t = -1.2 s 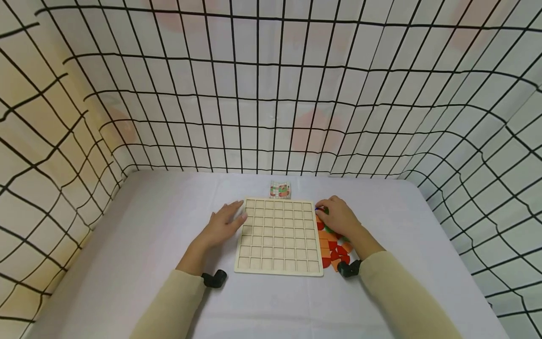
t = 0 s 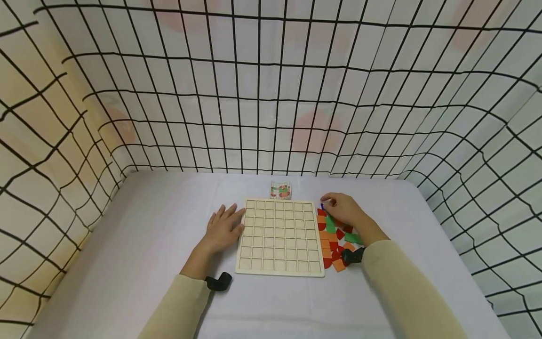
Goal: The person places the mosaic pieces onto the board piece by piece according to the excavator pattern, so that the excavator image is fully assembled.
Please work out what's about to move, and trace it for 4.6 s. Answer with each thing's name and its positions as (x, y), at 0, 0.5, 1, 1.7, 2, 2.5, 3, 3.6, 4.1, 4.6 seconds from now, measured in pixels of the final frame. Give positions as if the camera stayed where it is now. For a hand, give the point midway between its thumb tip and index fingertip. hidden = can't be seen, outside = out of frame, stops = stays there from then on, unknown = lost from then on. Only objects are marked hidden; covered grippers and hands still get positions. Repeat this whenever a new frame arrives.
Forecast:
small blue semicircle tile: (323, 206) (323, 206) (324, 207) (326, 207) (320, 214) (312, 223) stops
right hand: (325, 203) (325, 206) (325, 206) (326, 208) (320, 216) (313, 224) (313, 225) (314, 225) (321, 219) (326, 220)

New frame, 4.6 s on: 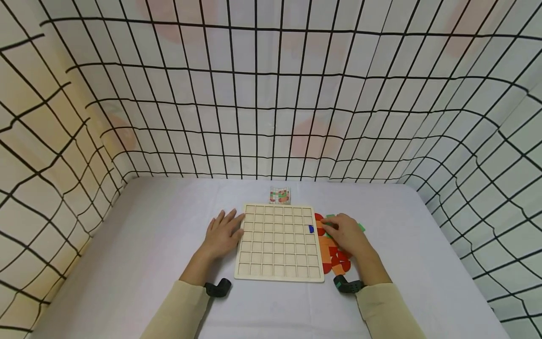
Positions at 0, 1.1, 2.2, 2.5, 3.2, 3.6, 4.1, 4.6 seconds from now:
orange square tile: (319, 224) (323, 224) (310, 239) stops
red quarter-circle tile: (318, 217) (318, 217) (318, 217) (318, 217) (318, 217) (319, 215) (321, 217) (318, 232)
right hand: (325, 224) (327, 227) (316, 240) (316, 239) (321, 216) (320, 216) (321, 220) (320, 236)

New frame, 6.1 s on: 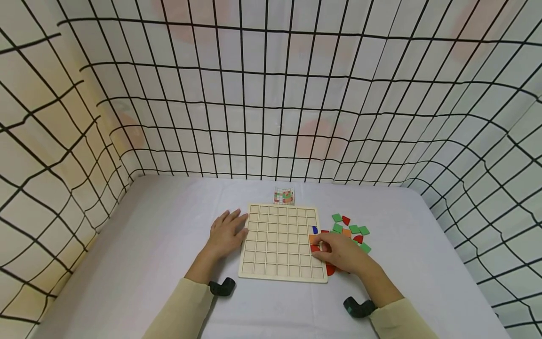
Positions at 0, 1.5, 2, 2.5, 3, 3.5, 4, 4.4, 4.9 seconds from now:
red quarter-circle tile: (324, 232) (324, 232) (325, 232) (327, 229) (327, 230) (323, 241) (316, 258) stops
right hand: (316, 251) (333, 238) (326, 234) (328, 230) (329, 231) (324, 244) (319, 261) stops

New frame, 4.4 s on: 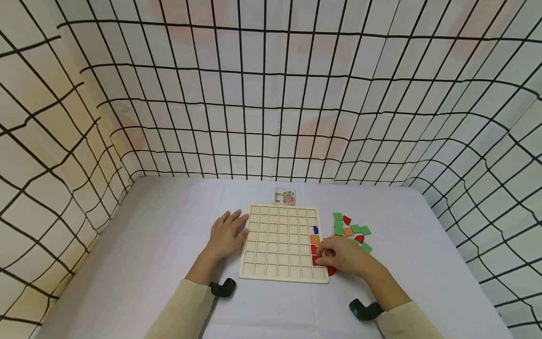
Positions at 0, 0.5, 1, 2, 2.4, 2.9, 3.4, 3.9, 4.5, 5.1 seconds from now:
right hand: (320, 261) (319, 260) (318, 258) (320, 255) (320, 253) (320, 253) (330, 246) (335, 253) (332, 251) (324, 255)

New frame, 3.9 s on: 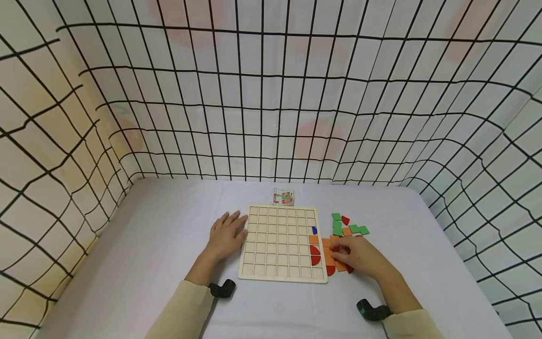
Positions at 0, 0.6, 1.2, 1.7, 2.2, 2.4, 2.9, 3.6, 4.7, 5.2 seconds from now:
orange square tile: (328, 251) (328, 250) (319, 253) (305, 259) stops
orange square tile: (326, 242) (326, 242) (326, 242) (326, 242) (326, 242) (326, 242) (326, 242) (327, 241) (312, 250) (305, 250)
right hand: (334, 253) (331, 251) (323, 255) (309, 261) (308, 262) (312, 259) (329, 243) (331, 242) (317, 250) (309, 252)

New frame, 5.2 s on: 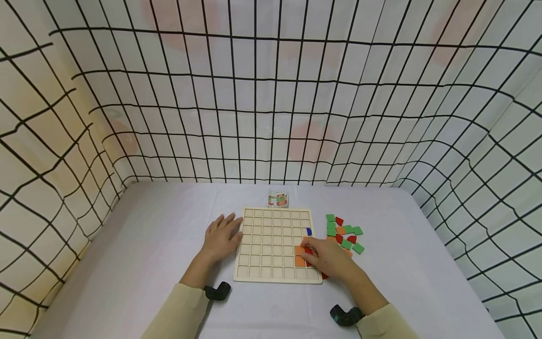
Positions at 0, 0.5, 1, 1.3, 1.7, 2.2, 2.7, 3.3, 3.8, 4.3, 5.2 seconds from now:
green square tile: (331, 233) (331, 233) (331, 233) (331, 233) (331, 233) (331, 233) (331, 233) (331, 233) (330, 231) (313, 235) (298, 240)
right hand: (303, 252) (304, 251) (304, 251) (312, 244) (333, 234) (343, 234) (338, 234) (336, 233) (335, 235) (317, 237) (302, 241)

